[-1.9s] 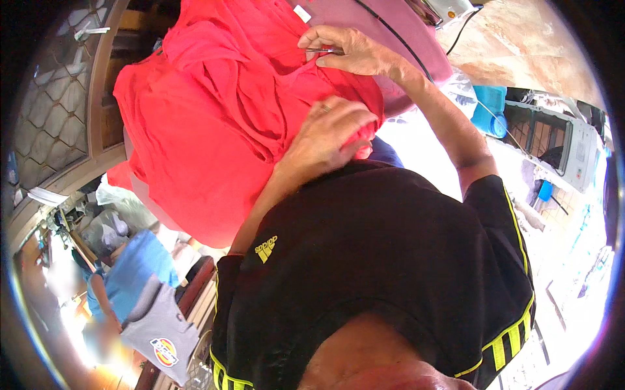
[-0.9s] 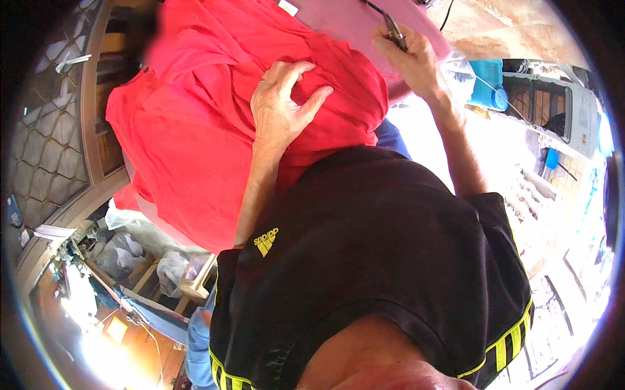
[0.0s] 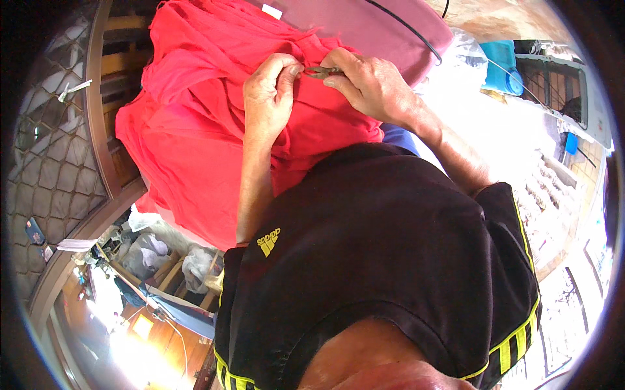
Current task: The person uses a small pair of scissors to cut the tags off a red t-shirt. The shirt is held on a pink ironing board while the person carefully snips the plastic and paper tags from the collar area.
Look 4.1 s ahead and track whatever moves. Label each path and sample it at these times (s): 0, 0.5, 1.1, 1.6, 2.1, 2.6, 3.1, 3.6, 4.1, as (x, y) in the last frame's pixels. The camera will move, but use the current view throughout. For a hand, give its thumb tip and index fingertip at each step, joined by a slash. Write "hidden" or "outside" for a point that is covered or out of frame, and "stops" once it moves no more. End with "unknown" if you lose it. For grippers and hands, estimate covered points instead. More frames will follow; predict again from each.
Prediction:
red t-shirt: (234, 105) (234, 107) (245, 113) (251, 108) (249, 105) (250, 105) (241, 103) stops
small metal scissors (thread snips): (322, 72) (370, 54) (344, 65) (375, 41) (354, 55) (341, 54) (331, 50) (324, 45) (336, 51)
left hand: (297, 66)/(296, 66) (316, 64)/(315, 64) (338, 82)/(329, 75) (350, 69)/(339, 48) (327, 49)/(322, 50) (326, 43)/(320, 46) (301, 43)/(301, 46) (291, 41)/(292, 46) (313, 58)/(312, 48)
right hand: (331, 80)/(331, 67) (370, 62)/(363, 50) (341, 76)/(335, 55) (357, 45)/(355, 46) (359, 60)/(353, 49) (350, 58)/(347, 47) (341, 57)/(339, 43) (334, 53)/(332, 40) (343, 56)/(341, 44)

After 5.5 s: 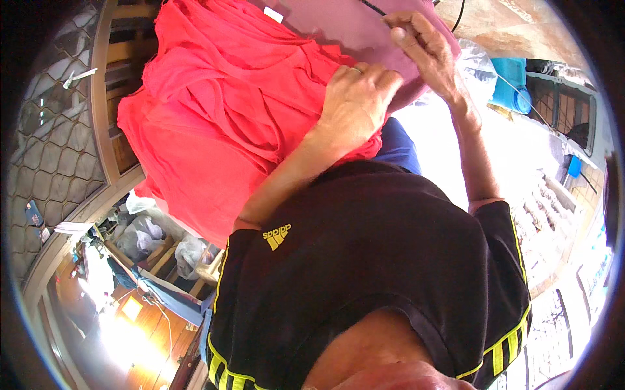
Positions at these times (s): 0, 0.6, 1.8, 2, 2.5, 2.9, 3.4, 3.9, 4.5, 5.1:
red t-shirt: (237, 107) (237, 105) (236, 100) (236, 105) (222, 113) (217, 120) (233, 132) (242, 130) (238, 134) (246, 138)
small metal scissors (thread snips): (395, 26) (357, 49) (362, 33) (375, 32) (370, 24) (304, 46) (341, 60) (326, 55) (309, 75) (316, 57)
left hand: (390, 94)/(394, 81) (321, 59)/(319, 43) (319, 52)/(320, 47) (408, 127)/(421, 115) (276, 77)/(268, 62) (279, 85)/(271, 83) (296, 97)/(290, 88) (296, 89)/(297, 84) (295, 93)/(284, 89) (310, 92)/(302, 81)
right hand: (394, 34)/(387, 23) (339, 55)/(337, 47) (359, 38)/(351, 30) (352, 42)/(350, 31) (349, 31)/(347, 26) (305, 59)/(289, 51) (330, 65)/(318, 70) (324, 65)/(302, 56) (320, 75)/(307, 67) (323, 56)/(309, 54)

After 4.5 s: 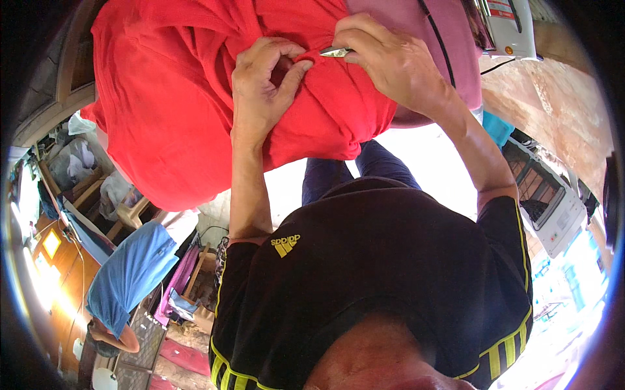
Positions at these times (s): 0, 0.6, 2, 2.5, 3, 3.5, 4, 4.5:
red t-shirt: (223, 82) (230, 90) (216, 95) (213, 85) (211, 87) (210, 88) (212, 86) (216, 72)
small metal scissors (thread snips): (336, 52) (352, 38) (325, 45) (344, 25) (336, 27) (321, 32) (344, 26) (369, 16)
left hand: (307, 63)/(299, 52) (324, 68)/(325, 54) (301, 49)/(300, 44) (316, 44)/(310, 31) (317, 44)/(311, 31) (317, 46)/(312, 32) (312, 42)/(310, 27) (292, 44)/(285, 29)
right hand: (347, 58)/(339, 43) (360, 41)/(346, 31) (338, 47)/(334, 35) (322, 40)/(319, 31) (344, 27)/(337, 25) (327, 35)/(326, 30) (335, 33)/(320, 13) (351, 25)/(338, 4)

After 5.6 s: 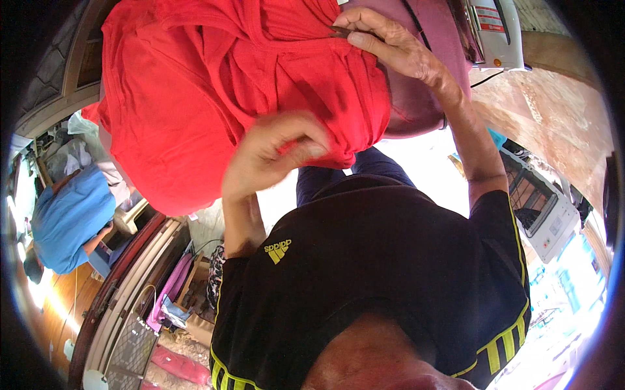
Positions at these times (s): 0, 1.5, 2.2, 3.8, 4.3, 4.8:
red t-shirt: (234, 86) (262, 104) (259, 103) (210, 105) stops
small metal scissors (thread snips): (345, 32) (360, 106) (458, 119) (314, 61) (291, 68) (294, 58)
left hand: (324, 150)/(322, 148) (279, 74)/(280, 63) (279, 74)/(279, 61) (290, 82)/(284, 70) (292, 82)/(283, 69) (289, 77)/(285, 64)
right hand: (352, 39)/(336, 26) (352, 101)/(349, 87) (432, 108)/(441, 88) (296, 77)/(297, 71) (301, 70)/(301, 63) (305, 62)/(300, 57)

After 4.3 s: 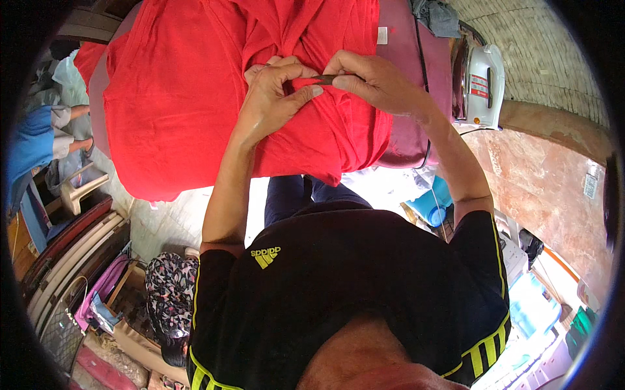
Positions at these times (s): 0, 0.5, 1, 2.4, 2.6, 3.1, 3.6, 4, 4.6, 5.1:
red t-shirt: (232, 88) (235, 86) (234, 81) (263, 63) (264, 56) (263, 60) (266, 55) (265, 53) (266, 65) (264, 75)
small metal scissors (thread snips): (325, 79) (330, 72) (340, 101) (410, 114) (406, 78) (387, 74) (369, 93) (352, 78) (373, 79) (385, 71)
left hand: (317, 92)/(314, 78) (320, 86)/(319, 74) (314, 82)/(310, 78) (359, 74)/(364, 63) (349, 77)/(353, 65) (335, 71)/(345, 56) (346, 73)/(341, 67) (347, 62)/(345, 60) (279, 127)/(276, 128) (317, 177)/(319, 152)
right hand: (335, 84)/(333, 79) (340, 79)/(335, 74) (326, 102)/(333, 88) (393, 107)/(395, 98) (387, 79)/(384, 53) (373, 69)/(377, 55) (361, 96)/(373, 86) (353, 88)/(361, 80) (365, 87)/(363, 58) (366, 79)/(358, 52)

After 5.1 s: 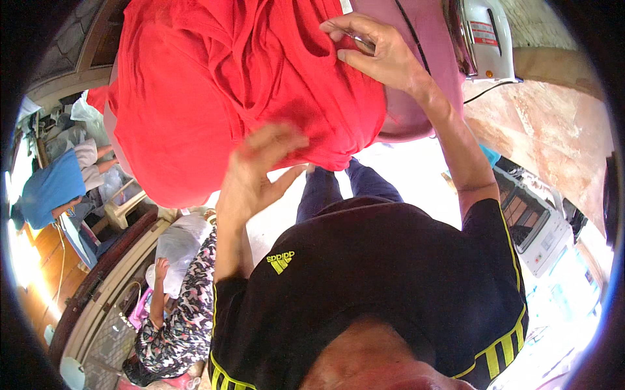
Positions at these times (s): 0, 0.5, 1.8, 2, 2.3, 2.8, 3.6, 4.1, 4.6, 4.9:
red t-shirt: (236, 83) (220, 82) (241, 88) (237, 91) (238, 84) (228, 78) stops
small metal scissors (thread snips): (359, 40) (344, 44) (328, 65) (331, 61) (346, 47) (345, 34) (351, 66) (375, 30) (337, 59) (342, 57)
left hand: (308, 168)/(304, 142) (290, 67)/(290, 54) (310, 72)/(310, 69) (300, 72)/(300, 71) (312, 155)/(314, 136) (319, 59)/(323, 58) (325, 60)/(330, 52) (323, 60)/(330, 59) (322, 60)/(332, 57) (314, 60)/(328, 54)
right hand: (343, 54)/(323, 29) (347, 51)/(333, 43) (341, 69)/(341, 60) (341, 66)/(336, 56) (339, 60)/(330, 50) (325, 41)/(326, 39) (330, 62)/(330, 51) (346, 32)/(348, 31) (339, 66)/(340, 53) (342, 62)/(343, 46)

